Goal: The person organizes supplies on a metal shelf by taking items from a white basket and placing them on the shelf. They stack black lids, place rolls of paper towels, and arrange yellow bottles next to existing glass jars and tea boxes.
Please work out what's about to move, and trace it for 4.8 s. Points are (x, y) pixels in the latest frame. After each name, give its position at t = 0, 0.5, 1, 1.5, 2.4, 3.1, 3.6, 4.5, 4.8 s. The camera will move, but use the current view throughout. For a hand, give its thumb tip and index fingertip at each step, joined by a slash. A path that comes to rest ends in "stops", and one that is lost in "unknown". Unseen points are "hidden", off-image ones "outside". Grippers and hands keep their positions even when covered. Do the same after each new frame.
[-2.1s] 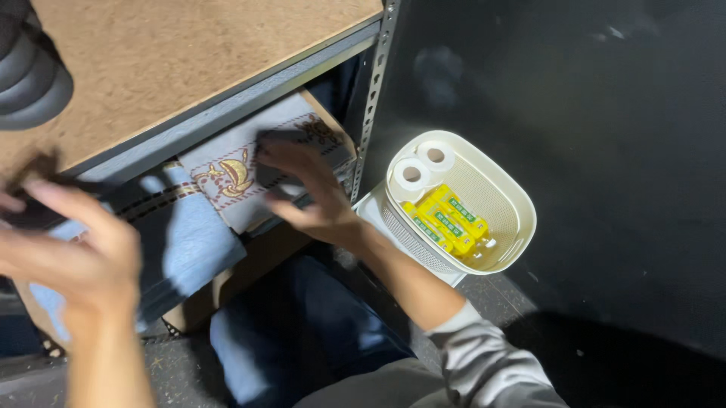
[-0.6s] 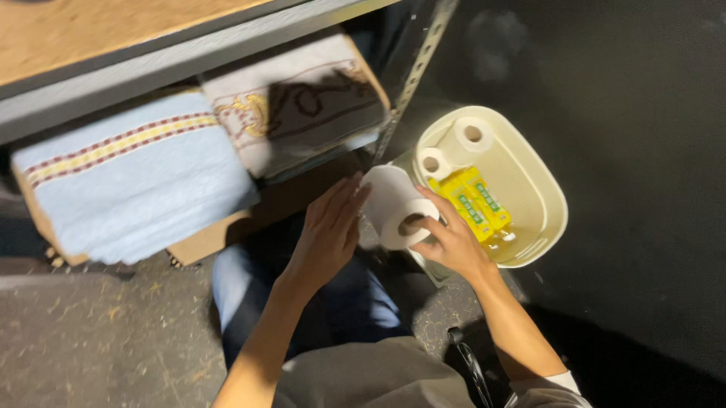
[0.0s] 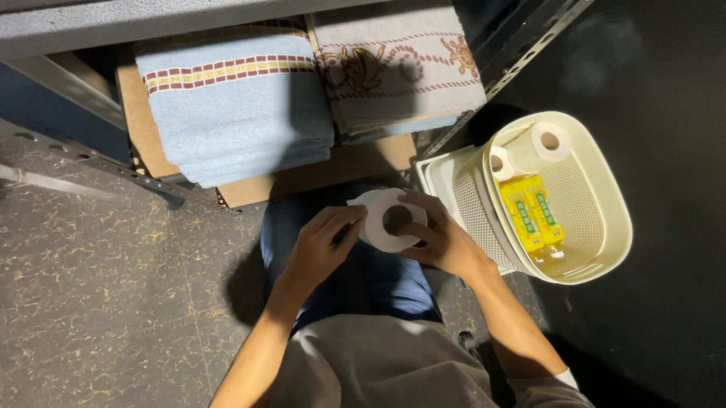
white paper roll: (389, 219) (399, 231) (402, 222) (427, 171) outside outside outside outside outside
left hand: (361, 222)/(365, 213) (366, 227)/(377, 201) (391, 253)/(381, 203) (410, 176)/(395, 118) (394, 2)/outside (395, 15)/outside (395, 23)/outside (476, 126)/(517, 66) (494, 257)/(506, 248)
right hand: (395, 250)/(401, 232) (404, 272)/(408, 250) (398, 257)/(408, 240) (410, 214)/(466, 130) outside outside outside (498, 175)/(513, 156) (543, 177)/(584, 165)

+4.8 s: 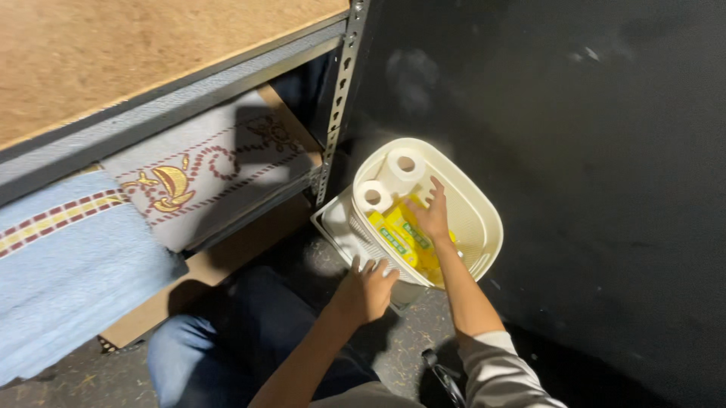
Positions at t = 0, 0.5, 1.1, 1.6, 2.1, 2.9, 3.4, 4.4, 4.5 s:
white paper roll: (403, 170) (408, 178) (335, 255) (241, 237) outside outside outside hidden hidden
left hand: (388, 290)/(395, 277) (365, 320)/(372, 312) (335, 297)/(292, 232) (195, 271)/(148, 219) outside outside outside (387, 282)/(396, 259) (395, 292)/(405, 271)
right hand: (404, 198)/(432, 175) (405, 196)/(409, 186) (353, 290)/(358, 278) (235, 304)/(285, 223) outside outside outside (396, 200)/(400, 194) (390, 205)/(392, 195)

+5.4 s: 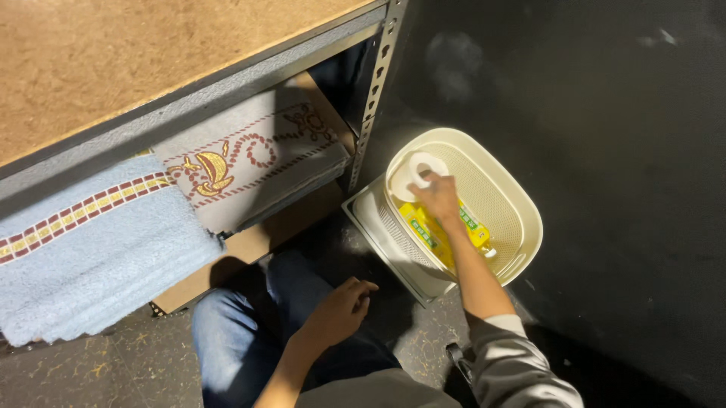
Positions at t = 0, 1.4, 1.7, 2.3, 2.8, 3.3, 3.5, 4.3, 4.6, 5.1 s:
white paper roll: (427, 170) (293, 272) (302, 298) (268, 283) (282, 261) (294, 282) (253, 273) (224, 7) outside outside
left hand: (367, 299)/(378, 291) (224, 312)/(257, 280) (247, 308)/(249, 261) (215, 291)/(244, 265) (198, 320)/(227, 268) (278, 346)/(232, 255) (265, 310)/(191, 258) (180, 178)/(5, 99) (113, 94)/(56, 60) (125, 95)/(78, 75)
right hand: (408, 185)/(422, 176) (256, 323)/(300, 239) (286, 335)/(308, 266) (284, 330)/(313, 252) (282, 317)/(317, 237) (328, 271)/(315, 242) (307, 264)/(318, 224) (196, 80)/outside outside (67, 26)/outside

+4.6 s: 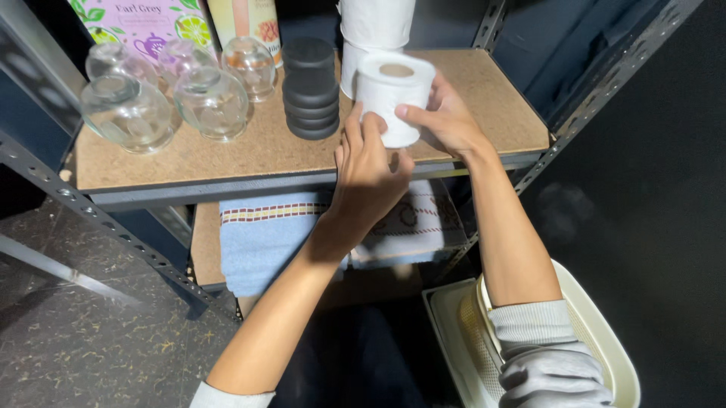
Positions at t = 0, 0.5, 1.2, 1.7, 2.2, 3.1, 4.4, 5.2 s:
white paper roll: (518, 298) (518, 298) (518, 298) (518, 298) (518, 298) (546, 302) (459, 125) (405, 26)
left hand: (400, 158)/(385, 136) (392, 159)/(377, 144) (403, 188)/(385, 158) (460, 340)/(466, 300) (498, 386)/(530, 352) (515, 350)/(508, 287) (418, 165)/(405, 97) (393, 96)/outside
right hand: (398, 112)/(403, 64) (390, 124)/(399, 71) (396, 159)/(438, 79) (485, 328)/(491, 304) (518, 312)/(533, 303) (553, 330)/(560, 311) (434, 172)/(504, 105) (371, 97)/(435, 19)

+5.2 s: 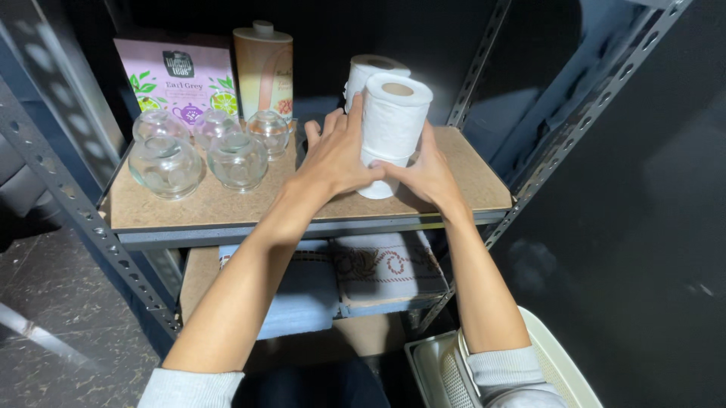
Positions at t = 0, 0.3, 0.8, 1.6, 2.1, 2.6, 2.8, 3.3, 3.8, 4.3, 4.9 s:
yellow drink bottle with white cap: (543, 396) (543, 396) (543, 396) (543, 396) (543, 396) (543, 396) (543, 396) (543, 386) (525, 367) (459, 298) (463, 134)
left hand: (383, 169)/(358, 95) (399, 159)/(352, 107) (388, 149)/(363, 95) (392, 150)/(358, 116) (410, 308)/(415, 278) outside outside outside (480, 407)/(497, 359) (445, 346)/(423, 307) (458, 222)/(440, 190)
right hand: (365, 169)/(417, 113) (372, 180)/(421, 121) (378, 176)/(422, 118) (384, 165)/(415, 118) (429, 258)/(443, 229) outside/(532, 404) outside (519, 404)/outside outside/(550, 387) (458, 331)/(529, 264) (426, 168)/(450, 151)

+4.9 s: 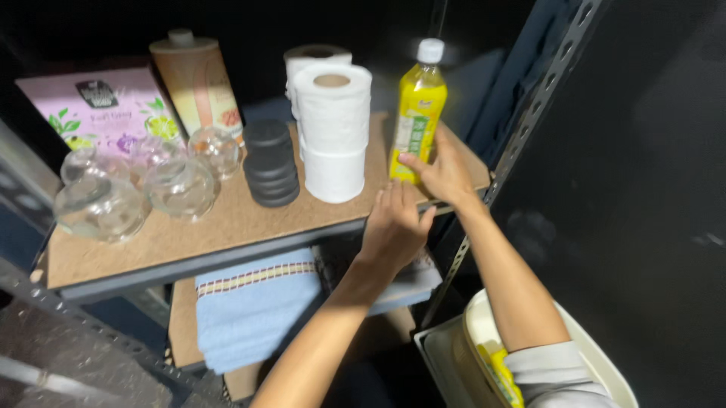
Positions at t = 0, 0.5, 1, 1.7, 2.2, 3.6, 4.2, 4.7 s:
yellow drink bottle with white cap: (417, 118) (380, 94) (375, 90) stops
left hand: (435, 209)/(410, 180) (423, 224)/(405, 192) (422, 224)/(405, 191) (420, 224)/(404, 188) (421, 223)/(402, 190) stops
right hand: (392, 158)/(415, 136) (367, 130)/(380, 116) (368, 138)/(376, 128) (368, 141)/(379, 129) (369, 140)/(377, 126) (361, 142)/(371, 123) stops

